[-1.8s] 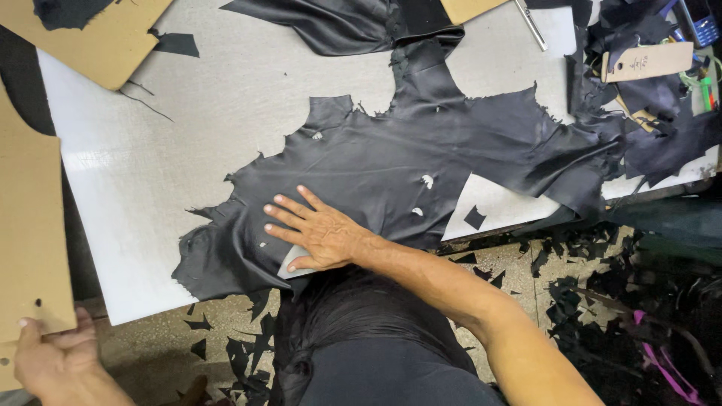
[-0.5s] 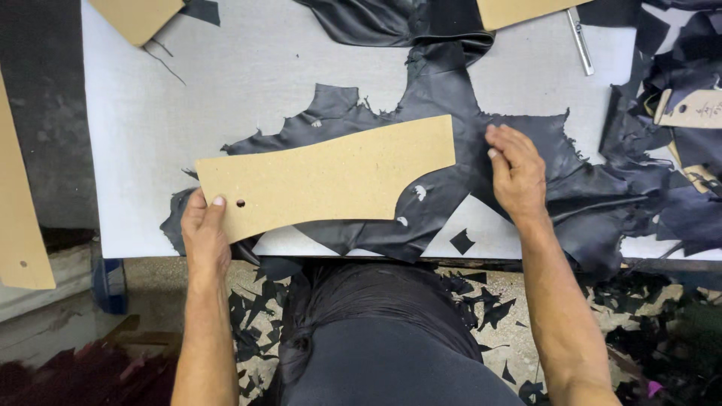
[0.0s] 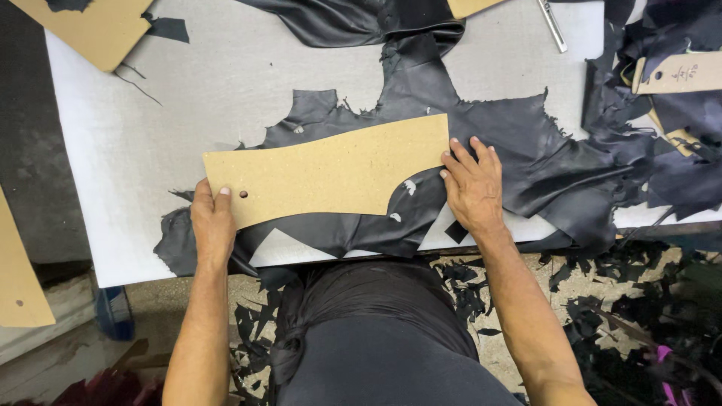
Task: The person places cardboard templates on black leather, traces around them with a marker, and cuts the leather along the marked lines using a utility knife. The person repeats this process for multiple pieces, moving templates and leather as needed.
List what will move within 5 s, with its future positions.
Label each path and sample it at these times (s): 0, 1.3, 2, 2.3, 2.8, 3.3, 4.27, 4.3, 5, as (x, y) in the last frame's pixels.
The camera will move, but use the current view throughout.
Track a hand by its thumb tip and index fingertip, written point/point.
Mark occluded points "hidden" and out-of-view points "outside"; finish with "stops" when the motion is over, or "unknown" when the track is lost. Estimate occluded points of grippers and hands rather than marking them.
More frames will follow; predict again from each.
curved tan cardboard template: (333, 174) (339, 177) (335, 178) (335, 178) (335, 178) (327, 178) (345, 177) (347, 177) (351, 174)
left hand: (223, 188)/(221, 174) (231, 227)/(229, 206) (184, 238)/(162, 241) (183, 218)/(173, 223) (230, 229)/(218, 213) (240, 230)/(222, 214) (262, 227)/(246, 210) (264, 226)/(249, 211) (236, 171)/(231, 174)
right hand: (445, 175)/(445, 156) (459, 154)/(472, 144) (456, 153)/(470, 148) (441, 166)/(461, 142) (488, 161)/(505, 139) (419, 189)/(430, 166) (445, 175)/(451, 163) (446, 174)/(454, 162) (282, 218)/(268, 191)

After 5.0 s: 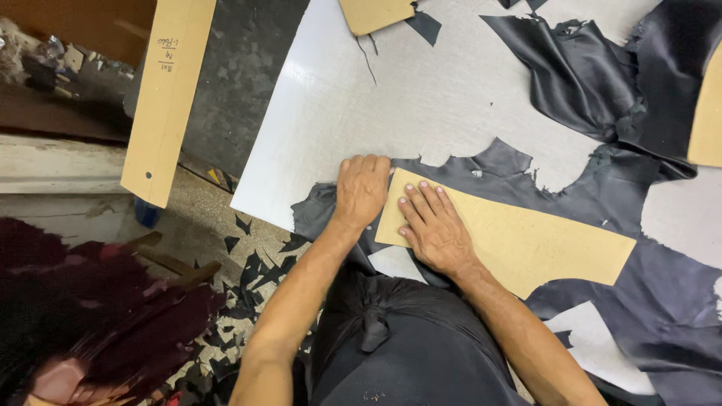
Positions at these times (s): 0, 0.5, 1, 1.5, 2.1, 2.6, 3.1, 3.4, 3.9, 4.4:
curved tan cardboard template: (508, 240) (510, 236) (500, 228) (501, 229) (507, 235) (500, 230) (505, 235) (485, 221) (472, 216) (456, 215)
large ragged black leather hide: (575, 291) (580, 287) (572, 294) (571, 305) (586, 290) (594, 289) (571, 280) stops
left hand: (388, 169)/(383, 169) (373, 166)/(361, 162) (316, 221)/(304, 228) (295, 195)/(284, 188) (435, 233)/(428, 201) (435, 244)/(434, 203) (426, 241)/(426, 202) (431, 225)/(421, 181) (412, 221)/(404, 178) (400, 222)/(393, 179)
right hand: (400, 230)/(402, 200) (398, 227)/(397, 196) (398, 212)/(399, 180) (402, 209)/(402, 178) (414, 165)/(418, 141) (391, 155)/(405, 155) (409, 156)/(419, 142) (580, 271)/(589, 265) (611, 296)/(618, 290) (604, 290)/(613, 281)

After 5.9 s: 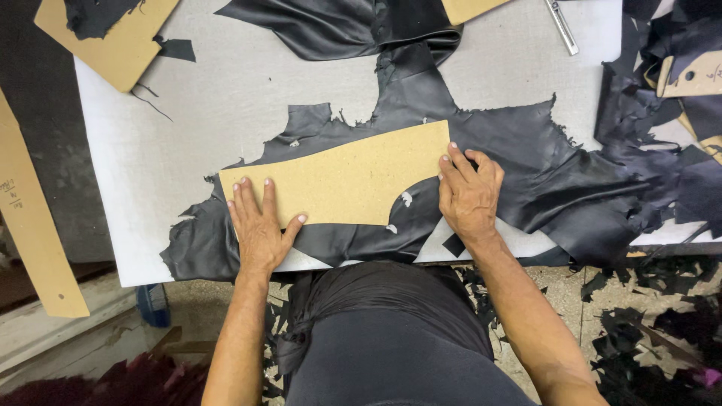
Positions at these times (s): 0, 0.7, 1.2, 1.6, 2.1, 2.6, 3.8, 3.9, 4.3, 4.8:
left hand: (307, 215)/(266, 179) (309, 208)/(268, 175) (314, 190)/(269, 159) (319, 193)/(272, 162) (325, 194)/(271, 165) (324, 197)/(271, 169) (314, 215)/(252, 181) (315, 214)/(252, 180) stops
right hand: (443, 175)/(444, 157) (451, 177)/(450, 164) (467, 171)/(464, 158) (469, 167)/(466, 155) (466, 165)/(465, 153) (459, 166)/(458, 153) (439, 199)/(440, 189) (440, 198)/(441, 189) (439, 193)/(439, 179) (440, 195)/(441, 182)

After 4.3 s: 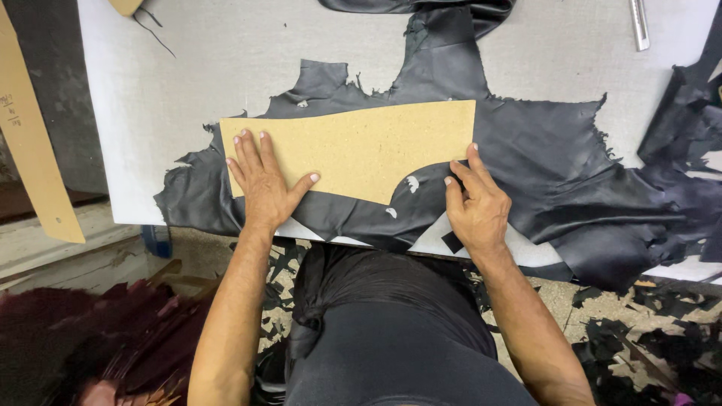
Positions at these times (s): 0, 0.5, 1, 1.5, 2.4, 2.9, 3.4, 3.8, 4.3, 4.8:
silver utility knife: (640, 23) (640, 23) (640, 23) outside (308, 120) (390, 114) (481, 106) (515, 104) (487, 129) (416, 223)
left hand: (321, 174)/(259, 128) (323, 176)/(261, 129) (324, 176)/(262, 130) (321, 176)/(262, 129) (339, 174)/(276, 129) (339, 179)/(271, 133) (327, 186)/(254, 140) (383, 172)/(380, 133) (450, 168)/(478, 130) (371, 150)/(380, 146)
right hand: (451, 180)/(455, 164) (452, 182)/(456, 168) (451, 182)/(456, 163) outside (333, 124)/(325, 113) (302, 129)/(284, 113) (504, 127)/(483, 105) (540, 121)/(522, 104) (488, 148)/(495, 146) (416, 234)/(426, 227)

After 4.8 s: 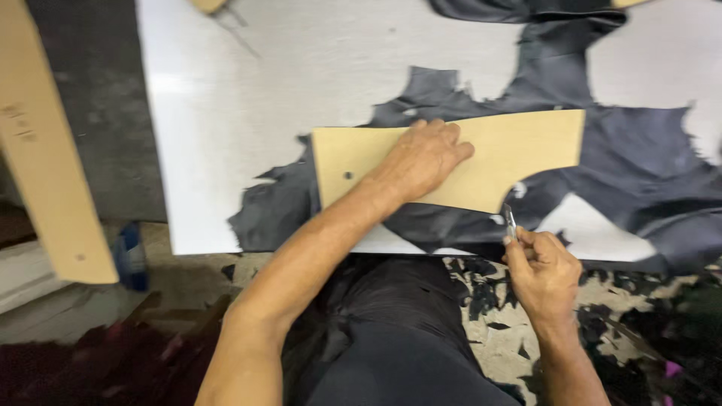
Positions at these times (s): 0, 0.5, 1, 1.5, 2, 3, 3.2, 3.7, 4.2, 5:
curved tan cardboard template: (457, 167) (457, 167) (457, 167) (457, 167) (457, 167) (457, 167) (457, 167) (457, 167) (454, 160) (299, 14)
silver utility knife: (511, 226) (342, 172) (345, 208) (391, 207) (434, 206) (541, 197) (537, 199) (480, 237) (505, 240) (582, 163)
left hand: (455, 157)/(460, 152) (386, 133)/(395, 134) (385, 137)/(405, 139) (358, 178)/(407, 144) (327, 171)/(383, 152) (493, 167)/(540, 167) (492, 178)/(544, 176) (478, 165)/(543, 170) (395, 192)/(423, 134) (257, 101)/(263, 84)
right hand: (503, 237)/(511, 230) (335, 178)/(340, 171) (336, 213)/(343, 210) (378, 229)/(359, 212) (455, 223)/(436, 202) (544, 191)/(551, 190) (540, 191)/(545, 193) (480, 242)/(486, 237) (498, 242)/(505, 232) (550, 160)/(568, 172)

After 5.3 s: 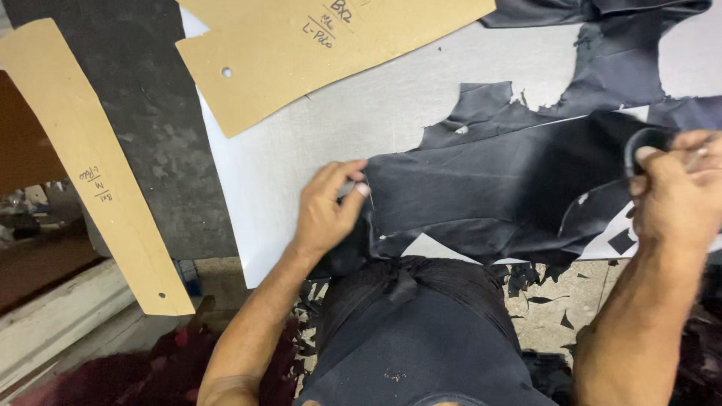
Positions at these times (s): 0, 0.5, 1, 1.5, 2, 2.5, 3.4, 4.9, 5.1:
large ragged black leather hide: (598, 192) (598, 192) (598, 192) (664, 167) (677, 164) (659, 163) (642, 164) (657, 154) (634, 153)
silver utility knife: (697, 156) outside outside (684, 100) (621, 119) (579, 158) (524, 191) (586, 119) (533, 75)
curved black leather panel: (496, 186) (441, 107) (316, 10) stops
jagged black leather strip: hidden hidden (544, 118) (537, 98) (519, 121) (481, 138) hidden hidden hidden
left hand: (369, 194)/(367, 165) (327, 162)/(332, 154) (303, 125)/(296, 113) (429, 159)/(416, 159) (508, 156)/(499, 147) (597, 96)/(596, 78) (337, 277)/(321, 270) (458, 224)/(446, 213) (471, 213)/(458, 208)
right hand: (645, 153)/(658, 162) outside (698, 67)/(708, 59) (660, 105)/(684, 90) (619, 133)/(626, 114) (576, 160)/(579, 148) (520, 203)/(524, 178) (555, 132)/(587, 101) (515, 98)/(533, 58)

